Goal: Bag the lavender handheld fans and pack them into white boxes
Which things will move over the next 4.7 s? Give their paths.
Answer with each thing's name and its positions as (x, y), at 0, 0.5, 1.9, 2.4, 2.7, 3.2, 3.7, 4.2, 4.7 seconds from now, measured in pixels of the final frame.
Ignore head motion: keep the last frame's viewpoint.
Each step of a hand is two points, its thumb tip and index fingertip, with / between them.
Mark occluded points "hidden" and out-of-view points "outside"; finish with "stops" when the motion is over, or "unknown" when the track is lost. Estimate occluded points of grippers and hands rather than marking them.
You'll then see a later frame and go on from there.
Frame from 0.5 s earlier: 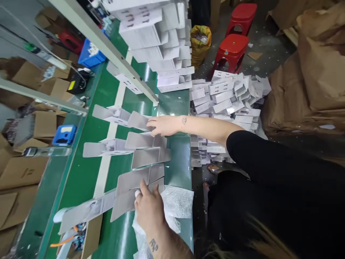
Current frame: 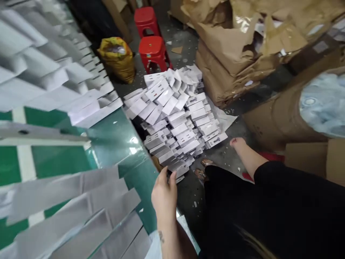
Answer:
bunch of open white boxes: (186, 119) (186, 119) (192, 122) (190, 123) (191, 122) (201, 122) (215, 107) (154, 163) (148, 157)
left hand: (173, 172)/(167, 167) (201, 126)/(202, 127) (202, 110)/(204, 109) (205, 113)/(207, 113) (206, 114)/(206, 114) (211, 112)/(210, 114) (219, 115)/(217, 113) (161, 249)/(152, 227) (159, 253)/(142, 234)

